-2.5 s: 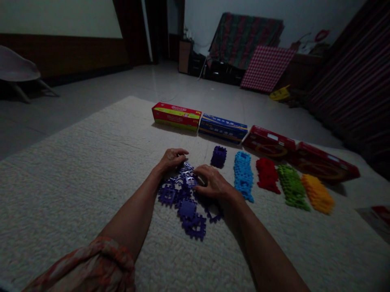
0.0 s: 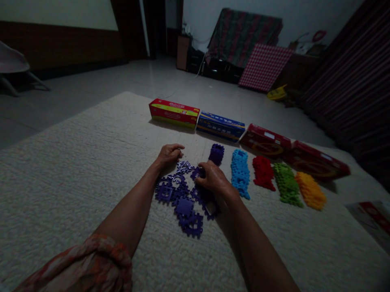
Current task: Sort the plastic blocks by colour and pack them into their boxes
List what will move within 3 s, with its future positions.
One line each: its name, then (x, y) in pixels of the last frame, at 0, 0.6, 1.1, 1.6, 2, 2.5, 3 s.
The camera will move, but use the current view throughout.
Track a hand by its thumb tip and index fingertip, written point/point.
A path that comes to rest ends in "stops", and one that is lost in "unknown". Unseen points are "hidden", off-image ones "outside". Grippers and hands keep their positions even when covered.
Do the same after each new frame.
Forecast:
purple plastic block: (198, 173) (202, 172) (200, 173) (214, 159) (213, 159) (215, 158) hidden
right hand: (198, 178)/(197, 168) (202, 178)/(202, 170) (200, 181)/(197, 171) (214, 165)/(213, 153) (212, 166)/(209, 153) (203, 177)/(199, 171) (200, 202)/(202, 185)

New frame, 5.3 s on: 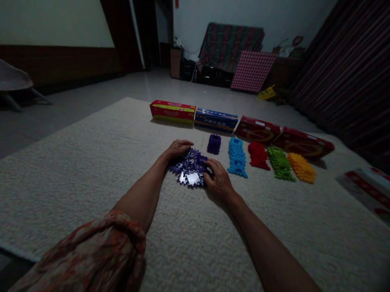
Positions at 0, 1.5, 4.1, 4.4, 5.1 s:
purple plastic block: hidden (202, 164) (201, 159) (201, 159) (202, 153)
right hand: (205, 173)/(202, 163) (205, 168)/(200, 166) (198, 162)/(196, 155) (199, 162)/(196, 154) (204, 155)/(200, 152)

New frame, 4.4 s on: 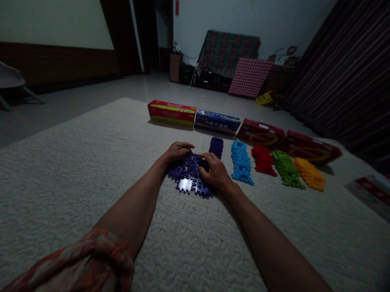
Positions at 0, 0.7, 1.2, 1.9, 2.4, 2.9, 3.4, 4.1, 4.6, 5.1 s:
pile of purple plastic blocks: (190, 174) (190, 174) (190, 174) (190, 174) (190, 174) (190, 174) (194, 182) (194, 182) (197, 182) (198, 180)
purple plastic block: (204, 164) (204, 157) (214, 152) (214, 152) (214, 151) (217, 149) hidden hidden hidden hidden
right hand: (201, 167)/(197, 158) (207, 159)/(201, 156) (219, 158)/(210, 149) (218, 156)/(211, 149) (216, 157)/(209, 150) (205, 172)/(204, 164) (194, 194)/(202, 173) (194, 195)/(202, 174) (195, 195)/(203, 170) (196, 191)/(204, 168)

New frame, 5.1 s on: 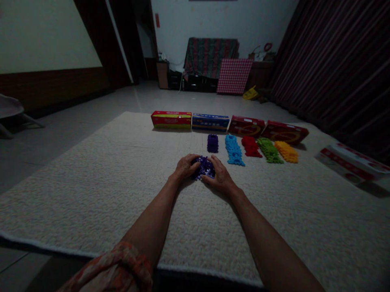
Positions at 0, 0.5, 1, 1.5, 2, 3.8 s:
pile of purple plastic blocks: (204, 167) (205, 167) (204, 168) (203, 169) (202, 170) (201, 177)
right hand: (203, 176)/(206, 159) (203, 176)/(206, 158) (204, 175)/(207, 159) (204, 175)/(206, 161) (205, 172)/(207, 160) (210, 162)/(209, 160)

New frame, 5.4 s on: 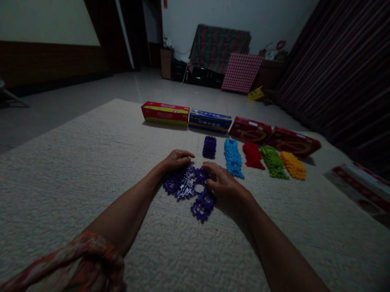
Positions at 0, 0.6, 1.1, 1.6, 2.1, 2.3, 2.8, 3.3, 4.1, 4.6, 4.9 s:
purple plastic block: (203, 174) (210, 151) (209, 149) hidden hidden hidden hidden hidden hidden hidden hidden
purple plastic block: hidden hidden hidden (187, 172) (186, 171) (186, 168) (207, 156) (201, 172) hidden hidden hidden
purple plastic frame block: hidden hidden hidden hidden hidden hidden (190, 173) (190, 173) (191, 172) (213, 150) (211, 153)
right hand: (211, 180)/(201, 168) (212, 160)/(210, 149) (212, 159)/(211, 149) (197, 171)/(190, 164) (193, 171)/(187, 171) (194, 169)/(190, 167) (211, 162)/(201, 158) (210, 176)/(196, 169) (190, 170)/(187, 170) (214, 151)/(212, 149) (212, 154)/(210, 151)

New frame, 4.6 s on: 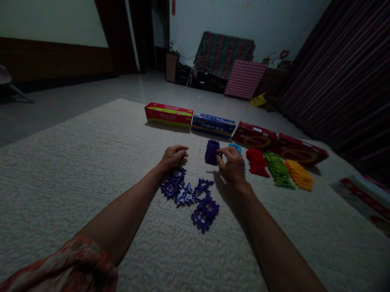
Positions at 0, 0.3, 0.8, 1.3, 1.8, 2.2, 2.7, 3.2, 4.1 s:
pile of purple plastic blocks: (190, 197) (190, 197) (190, 197) (190, 197) (190, 197) (193, 197) (188, 190) (188, 181) (184, 176)
left hand: (187, 153)/(188, 150) (187, 152)/(188, 150) (187, 152)/(188, 150) (184, 150)/(185, 147) (187, 166)/(189, 160) (185, 183)/(186, 172) (184, 168)/(189, 167) (185, 155)/(186, 161) (180, 151)/(181, 154)
right hand: (218, 156)/(215, 153) (215, 159)/(213, 156) (217, 158)/(214, 154) (211, 159)/(208, 157) (197, 190)/(195, 170) (197, 233)/(196, 187) (184, 204)/(183, 177) (189, 198)/(187, 170) (202, 193)/(197, 176)

